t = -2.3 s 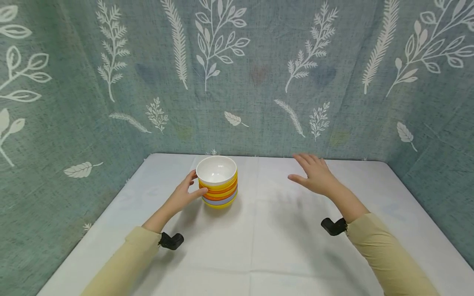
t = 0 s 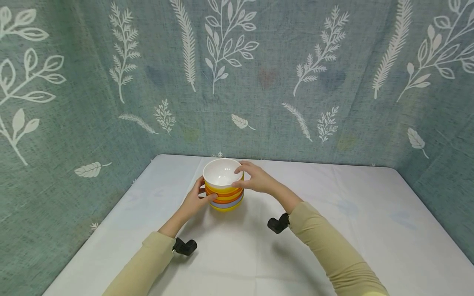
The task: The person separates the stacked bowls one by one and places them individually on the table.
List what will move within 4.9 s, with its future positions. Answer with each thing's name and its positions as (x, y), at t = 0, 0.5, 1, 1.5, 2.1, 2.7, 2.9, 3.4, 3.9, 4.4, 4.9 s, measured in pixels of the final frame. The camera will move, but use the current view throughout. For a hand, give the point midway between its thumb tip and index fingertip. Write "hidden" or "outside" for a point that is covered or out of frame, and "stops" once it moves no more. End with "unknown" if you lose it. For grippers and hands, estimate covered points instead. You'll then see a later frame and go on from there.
white bowl: (223, 173) (223, 173) (223, 169) (244, 161) (283, 158) (325, 172) (336, 179) (346, 193) (350, 195) stops
right hand: (225, 180) (228, 181) (228, 177) (248, 171) (285, 170) (325, 184) (335, 191) (347, 202) (349, 207) (349, 206) (321, 177)

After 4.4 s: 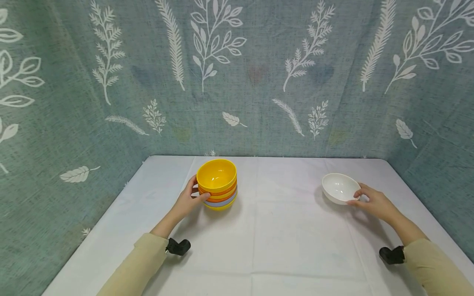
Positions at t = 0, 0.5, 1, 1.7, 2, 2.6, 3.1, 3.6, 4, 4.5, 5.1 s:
yellow bowl: (216, 175) (216, 175) (216, 175) (216, 175) (216, 175) (209, 175) (212, 175) (213, 170) (225, 159) (276, 151) (333, 156)
right hand: (340, 199) (312, 172) (263, 167) (225, 172) (219, 172) (215, 173) (215, 177) (218, 176) (231, 165) (279, 159) (336, 165)

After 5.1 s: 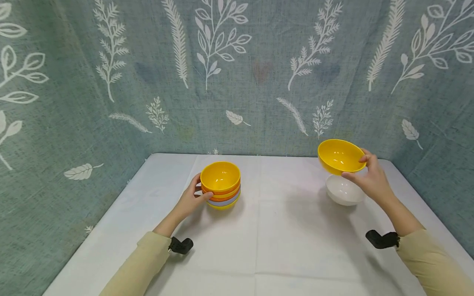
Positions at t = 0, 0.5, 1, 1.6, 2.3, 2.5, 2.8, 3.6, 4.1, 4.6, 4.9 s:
yellow bowl: (341, 157) (385, 172) (394, 190) (395, 194) stops
right hand: (341, 166) (384, 180) (394, 197) (396, 203) (391, 187) (375, 171) (333, 159) (238, 171) (222, 178) stops

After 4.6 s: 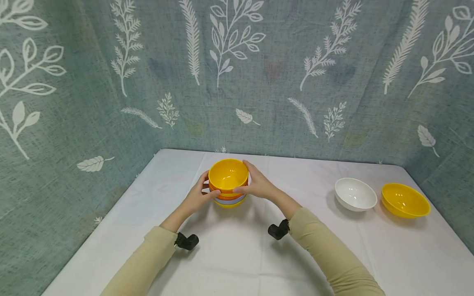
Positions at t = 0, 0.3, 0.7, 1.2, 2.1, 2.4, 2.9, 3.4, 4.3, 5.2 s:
yellow bowl: (228, 175) (228, 176) (228, 175) (228, 173) (231, 166) (254, 157) (292, 168) (293, 176) (297, 187) (297, 187)
right hand: (229, 174) (230, 173) (228, 176) (228, 171) (230, 170) (253, 163) (288, 172) (290, 179) (294, 191) (286, 169)

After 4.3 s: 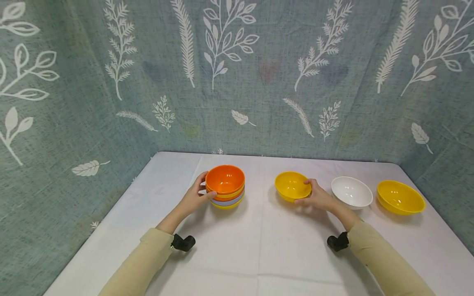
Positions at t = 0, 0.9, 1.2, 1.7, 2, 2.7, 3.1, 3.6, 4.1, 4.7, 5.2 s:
orange bowl: (225, 180) (225, 180) (225, 180) (225, 180) (225, 180) (224, 179) (224, 178) (224, 177) (225, 177) (235, 172) (252, 170)
right hand: (290, 191) (282, 169) (261, 171) (232, 181) (226, 181) (224, 180) (224, 179) (225, 177) (224, 177) (233, 174) (250, 174)

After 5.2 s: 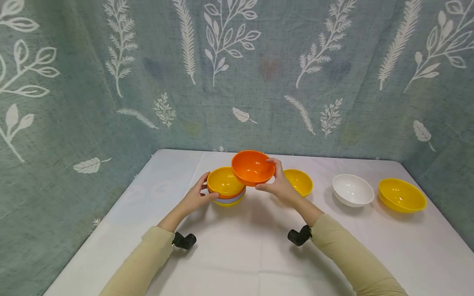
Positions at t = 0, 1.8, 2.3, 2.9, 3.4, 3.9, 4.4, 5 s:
orange bowl: (253, 168) hidden hidden (433, 240) stops

